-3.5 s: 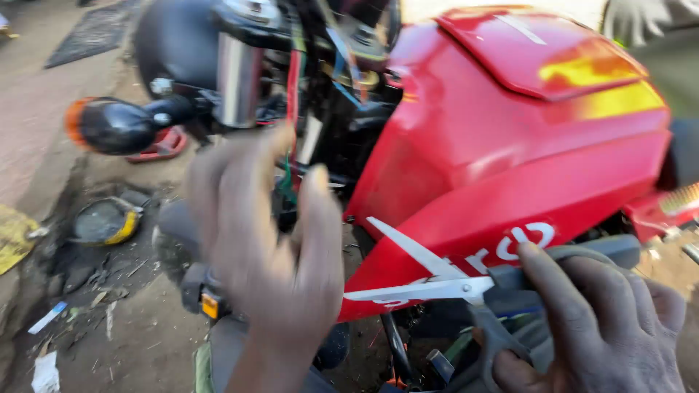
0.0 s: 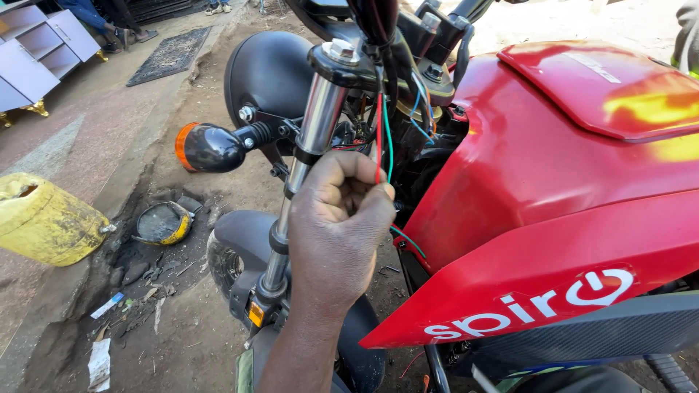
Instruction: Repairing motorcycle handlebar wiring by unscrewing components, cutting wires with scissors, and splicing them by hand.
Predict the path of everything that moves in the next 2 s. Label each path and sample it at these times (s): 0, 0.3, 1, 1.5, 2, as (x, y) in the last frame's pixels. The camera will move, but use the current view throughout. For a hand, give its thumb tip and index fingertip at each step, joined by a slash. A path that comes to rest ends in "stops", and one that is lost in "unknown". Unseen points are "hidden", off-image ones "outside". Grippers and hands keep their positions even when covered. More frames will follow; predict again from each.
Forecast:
grey-handled scissors: hidden (522, 285) (432, 206) (429, 209) (493, 239)
green wire: (389, 140) (389, 140) (389, 140) (389, 140) (372, 141)
left hand: (387, 188)/(379, 181) (379, 197)/(385, 178) (364, 199)/(374, 191) (363, 199)/(372, 190) (346, 190)/(368, 177)

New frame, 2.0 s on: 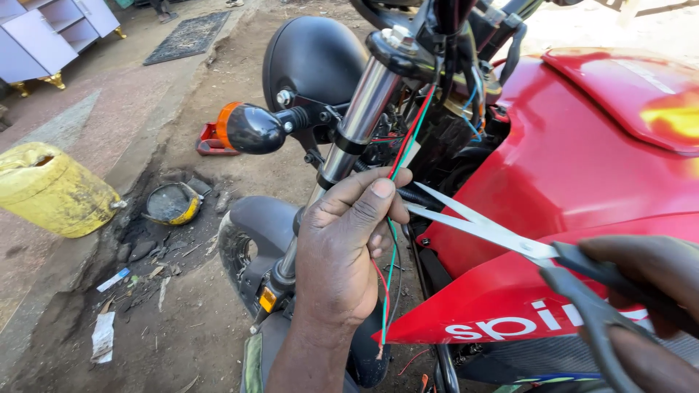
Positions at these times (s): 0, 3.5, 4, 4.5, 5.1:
grey-handled scissors: (526, 247) (599, 263) (535, 192) (520, 192) (513, 190)
red wire: (412, 133) (537, 92) (531, 80) stops
left hand: (385, 184)/(405, 174) (521, 94)/(527, 89) (506, 91)/(515, 94) (504, 86)/(512, 95) (499, 82)/(508, 96)
right hand: (593, 322)/(580, 249) (568, 353)/(622, 280) (514, 283)/(551, 221) (501, 277)/(531, 222) (490, 278)/(514, 226)

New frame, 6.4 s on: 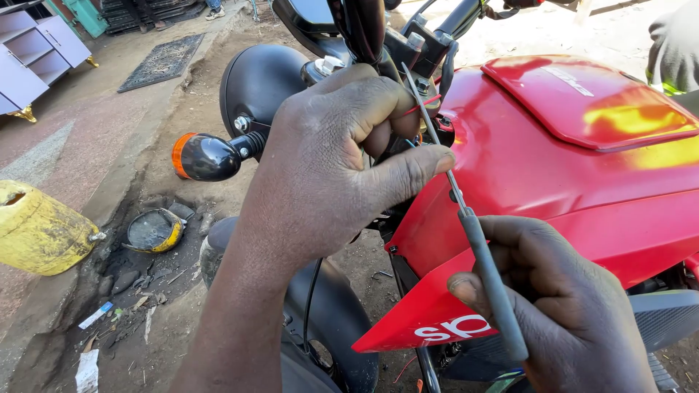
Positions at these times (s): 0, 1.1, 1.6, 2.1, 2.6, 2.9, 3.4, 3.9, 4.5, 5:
grey-handled scissors: (458, 195) (452, 215) (450, 204) (448, 205) (446, 212) (447, 203) (447, 205) (504, 229) (473, 283) (464, 251)
red wire: (417, 107) (432, 117) (432, 116) (409, 124) (424, 121) (418, 123) (408, 126) (382, 147) (363, 117) hidden
black wire: hidden hidden hidden hidden hidden hidden hidden hidden (373, 155) (414, 139)
left hand: (452, 159)/(402, 148) (414, 118)/(406, 146) (416, 125)/(420, 140) (439, 152)/(392, 155) (407, 121)/(414, 138) (407, 124)/(402, 154) (433, 140)/(385, 157) (409, 157)/(391, 157) (353, 163)/(375, 161) (409, 135)/(404, 137)
right hand: (452, 292)/(464, 234) (435, 303)/(464, 247) (433, 289)/(461, 234) (437, 292)/(453, 239) (428, 300)/(452, 242) (431, 292)/(456, 235) (438, 288)/(452, 237) (512, 323)/(482, 273) (476, 370)/(464, 334) (449, 340)/(465, 283)

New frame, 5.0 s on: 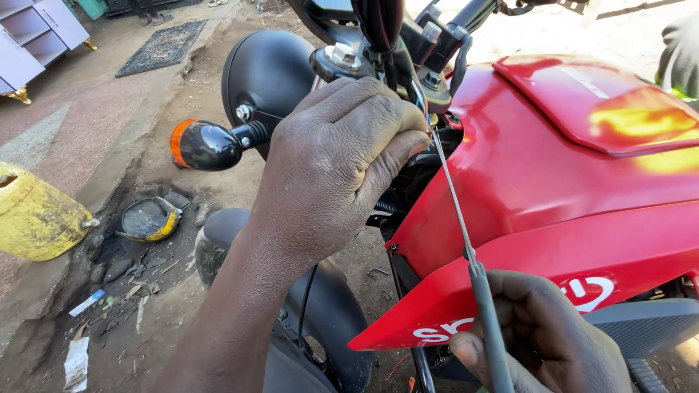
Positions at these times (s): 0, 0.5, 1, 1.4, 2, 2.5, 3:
grey-handled scissors: (470, 252) (457, 219) (453, 213) (454, 213) (449, 215) (453, 210) (497, 193)
black wire: (430, 134) (436, 121) (438, 117) (439, 117) (440, 124) (442, 112) hidden
left hand: (426, 130)/(420, 132) (423, 122)/(422, 122) (412, 120)/(415, 132) (415, 123)/(416, 136) (411, 117)/(415, 137) (419, 133)/(411, 141) (454, 159)/(391, 150)
right hand: (451, 343)/(469, 285) (456, 314)/(447, 266) (434, 299)/(469, 241) (435, 294)/(472, 239) (427, 304)/(461, 242) (431, 296)/(466, 238) (478, 281)/(471, 255)

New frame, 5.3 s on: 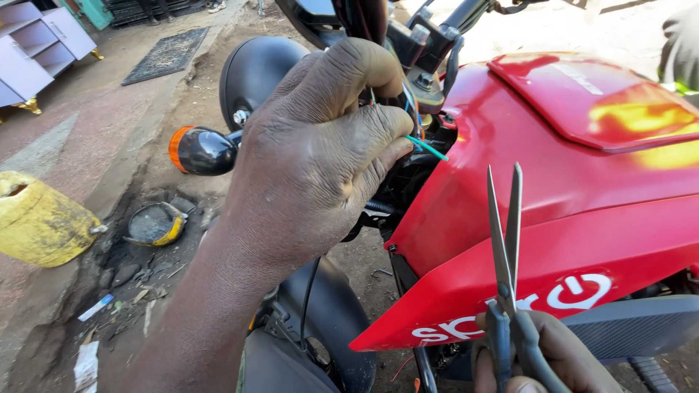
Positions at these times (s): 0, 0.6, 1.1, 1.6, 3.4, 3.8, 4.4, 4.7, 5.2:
grey-handled scissors: (506, 290) (461, 212) (450, 197) (444, 195) hidden hidden hidden hidden hidden
red wire: hidden hidden hidden hidden (376, 142) (370, 140) (361, 138) (369, 121) (379, 124)
green wire: (426, 147) (447, 112) (444, 115) (432, 116) (387, 146) (387, 146) (376, 131) (378, 137) (377, 130)
left hand: (411, 123)/(393, 132) (423, 109)/(438, 106) (415, 113)/(429, 119) (414, 117)/(425, 126) (353, 177)/(364, 161) (359, 184)/(373, 186) (338, 186)/(355, 195) (366, 146)/(370, 156) (382, 147)/(395, 159)
right hand: (499, 380)/(478, 324) (431, 300)/(466, 248) (421, 278)/(456, 233) (420, 277)/(446, 231) unknown

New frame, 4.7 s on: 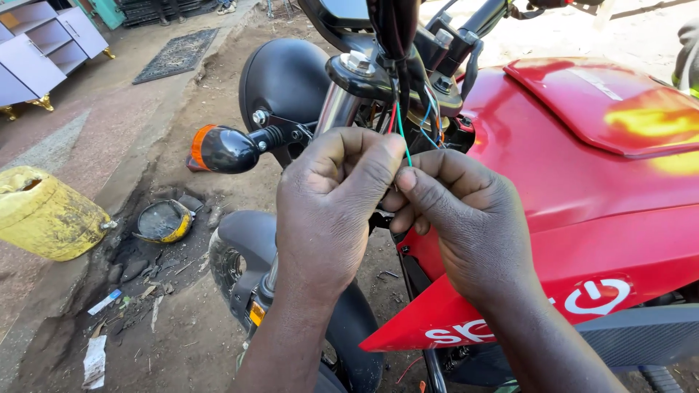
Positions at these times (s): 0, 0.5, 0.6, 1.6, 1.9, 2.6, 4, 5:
red wire: (392, 120) (403, 123) (404, 127) (418, 124) (416, 122) (417, 123) (415, 132) (414, 124)
green wire: (403, 136) (402, 129) (411, 119) stops
left hand: (388, 145)/(391, 155) (406, 146)/(417, 159) (408, 140)/(426, 140) (447, 135)/(441, 157) (431, 142)/(456, 138) (439, 140)/(449, 149) (421, 155)/(439, 141) (436, 135)/(440, 128)
right hand: (404, 174)/(397, 180) (400, 167)/(399, 189) (387, 172)/(392, 200) (468, 160)/(457, 163) (472, 152)/(453, 170) (461, 156)/(471, 158) (455, 139)/(454, 143) (459, 147)/(462, 150)

